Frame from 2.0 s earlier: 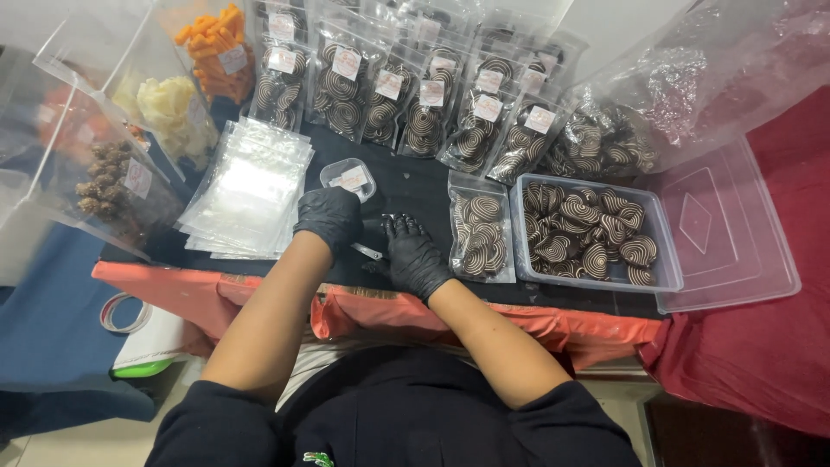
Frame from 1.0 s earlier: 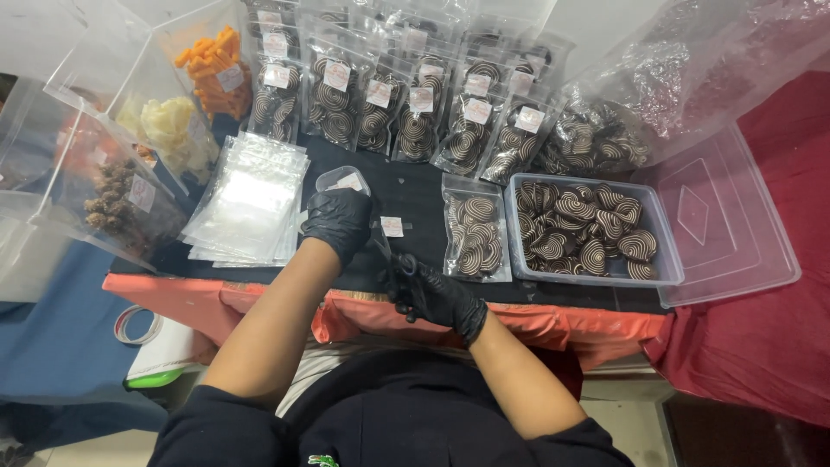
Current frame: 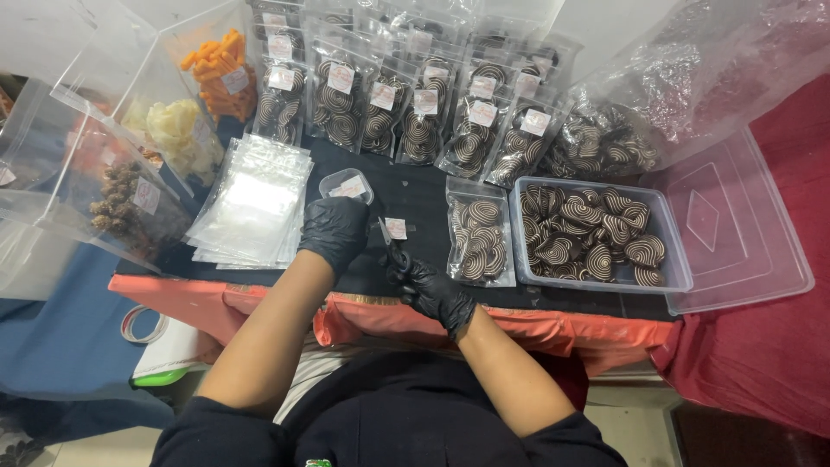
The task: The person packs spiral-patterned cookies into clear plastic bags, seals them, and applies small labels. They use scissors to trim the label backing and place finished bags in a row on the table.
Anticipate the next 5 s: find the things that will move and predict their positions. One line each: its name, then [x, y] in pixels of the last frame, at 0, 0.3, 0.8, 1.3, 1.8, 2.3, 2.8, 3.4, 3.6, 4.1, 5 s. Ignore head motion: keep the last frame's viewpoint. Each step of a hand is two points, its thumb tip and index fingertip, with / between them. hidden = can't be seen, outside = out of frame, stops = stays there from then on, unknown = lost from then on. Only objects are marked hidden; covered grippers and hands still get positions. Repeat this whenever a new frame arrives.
scissors with dark handles: [392, 249] [391, 249] [393, 250] [434, 236] [393, 303] [403, 267] [389, 253] stops
small paper label: [396, 228] [396, 228] [387, 231] [425, 210] [375, 271] [363, 224] [397, 248] [520, 245] [501, 245] [473, 229] [474, 232]
clear pouch of spiral cookies: [480, 232] [480, 232] [480, 232] [480, 232] [480, 232] [480, 232] [480, 232] [477, 232] [459, 227] [470, 245] [478, 246]
left hand: [361, 226]/[356, 215] [360, 242]/[349, 239] [358, 246]/[347, 242] [354, 259]/[351, 243] [371, 268]/[372, 270] [372, 225]/[363, 224] [397, 254]/[385, 237] [452, 217]/[446, 214] [429, 218]/[426, 211] [429, 239]/[430, 221] [471, 228]/[460, 222]
right hand: [389, 252]/[390, 267] [391, 256]/[391, 273] [396, 259]/[394, 274] [433, 244]/[432, 257] [400, 320]/[398, 315] [406, 297]/[424, 274] [411, 241]/[408, 238] [533, 252]/[537, 249] [517, 247]/[523, 238] [485, 239]/[488, 233] [494, 241]/[517, 231]

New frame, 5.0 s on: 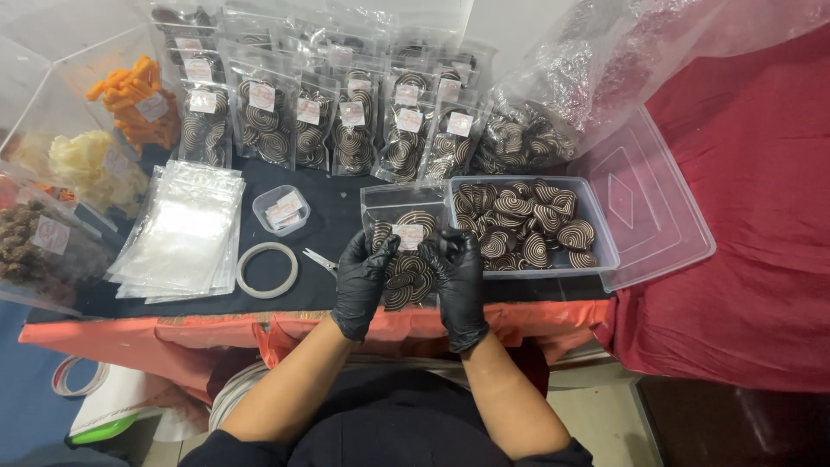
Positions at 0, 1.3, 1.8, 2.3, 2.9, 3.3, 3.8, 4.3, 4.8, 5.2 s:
small paper label: [407, 236] [393, 253] [380, 271] [397, 98] [409, 82] [201, 71] [117, 96] [162, 102] [165, 83] [165, 83]
clear pouch of spiral cookies: [406, 249] [398, 269] [384, 288] [400, 120] [411, 108] [219, 87] [139, 110] [175, 111] [182, 116] [182, 116]
clear pouch of spiral cookies: [263, 117] [263, 117] [263, 117] [263, 117] [263, 117] [263, 117] [263, 117] [263, 117] [287, 130] [276, 125]
left hand: [400, 232]/[391, 228] [387, 252]/[384, 242] [385, 266]/[392, 253] [334, 277]/[329, 247] [343, 278]/[339, 249] [339, 281]/[337, 255] [341, 283]/[334, 251] [343, 281]/[337, 250] [339, 274]/[337, 248] [343, 283]/[338, 249]
right hand: [422, 242]/[444, 230] [416, 245]/[421, 234] [432, 241]/[431, 234] [465, 86]/[460, 82] [468, 61]/[468, 55] [283, 60]/[275, 48] [187, 100]/[175, 74] [222, 124]/[216, 115] [233, 107]/[232, 96] [308, 90]/[316, 71]

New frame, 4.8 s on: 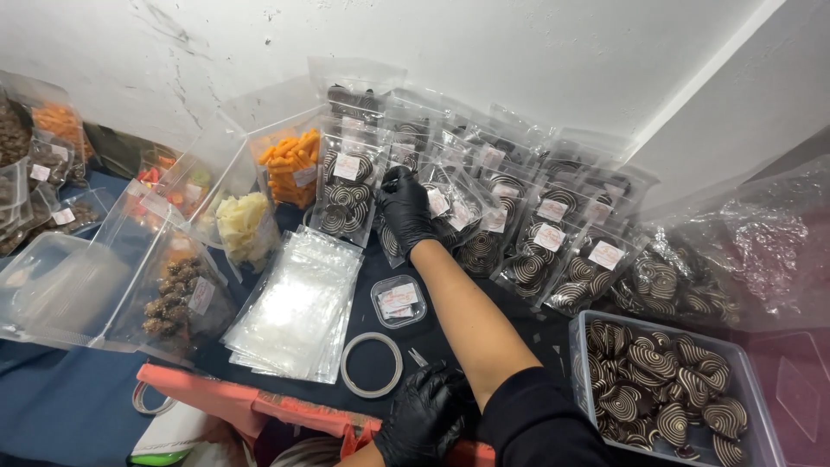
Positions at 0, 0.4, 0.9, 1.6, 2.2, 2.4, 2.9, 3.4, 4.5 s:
clear pouch of spiral cookies: [454, 223] [450, 231] [451, 232] [461, 240] [453, 231] [453, 231] [450, 236] [452, 232] [510, 275]
right hand: [382, 190]/[385, 181] [465, 196]/[478, 180] [447, 157]/[434, 153] [485, 218]/[493, 244] [471, 208]/[475, 201] [460, 185]/[463, 177] [454, 180]/[460, 177] [453, 175]/[457, 170] [574, 259]/[574, 243]

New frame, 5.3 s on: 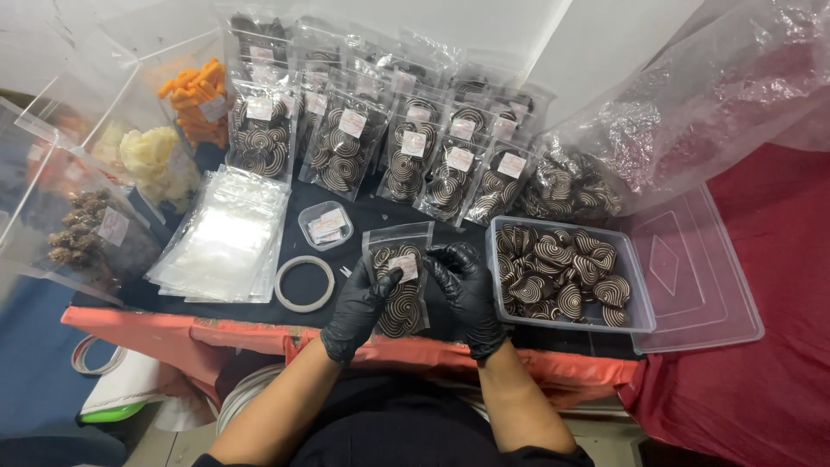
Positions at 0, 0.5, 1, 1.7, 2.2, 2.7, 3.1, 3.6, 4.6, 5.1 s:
clear pouch of spiral cookies: [398, 280] [400, 292] [398, 300] [547, 181] [514, 195] [513, 186] stops
clear pouch of spiral cookies: [449, 179] [449, 179] [449, 179] [449, 179] [449, 179] [449, 179] [449, 179] [449, 179] [450, 161] [449, 161]
left hand: [410, 269]/[401, 248] [420, 274]/[401, 255] [412, 281]/[398, 268] [404, 305]/[392, 271] [452, 308]/[466, 274] [478, 256]/[489, 223] [473, 245]/[486, 219] [468, 211]/[460, 217] [420, 193]/[417, 176] [419, 191]/[416, 176]
right hand: [423, 262]/[429, 251] [416, 284]/[424, 268] [421, 288]/[429, 266] [567, 168]/[575, 166] [530, 180]/[536, 179] [531, 172]/[536, 166] [535, 167]/[543, 161] [547, 211]/[557, 194] [428, 178]/[414, 139] [428, 173]/[418, 145]

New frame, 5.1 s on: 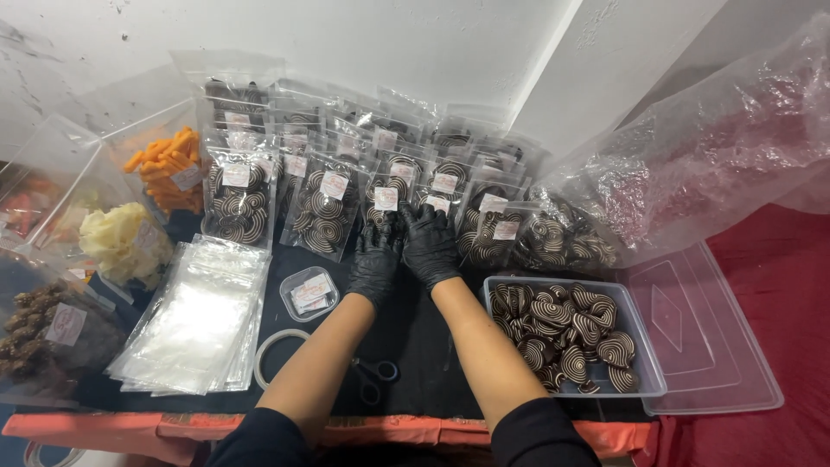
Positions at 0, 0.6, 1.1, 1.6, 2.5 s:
clear pouch of spiral cookies: [434, 218] [435, 218] [427, 228] [430, 235] [430, 235]
empty clear plastic pouch: [196, 314] [196, 314] [196, 314] [196, 314] [212, 308]
left hand: [405, 248]/[402, 232] [408, 249]/[401, 227] [390, 278]/[387, 235] [233, 329]/[158, 296] [165, 295]/[174, 290]
right hand: [413, 232]/[401, 204] [413, 229]/[404, 209] [425, 241]/[422, 225] [396, 382]/[384, 366] [407, 370]/[404, 348]

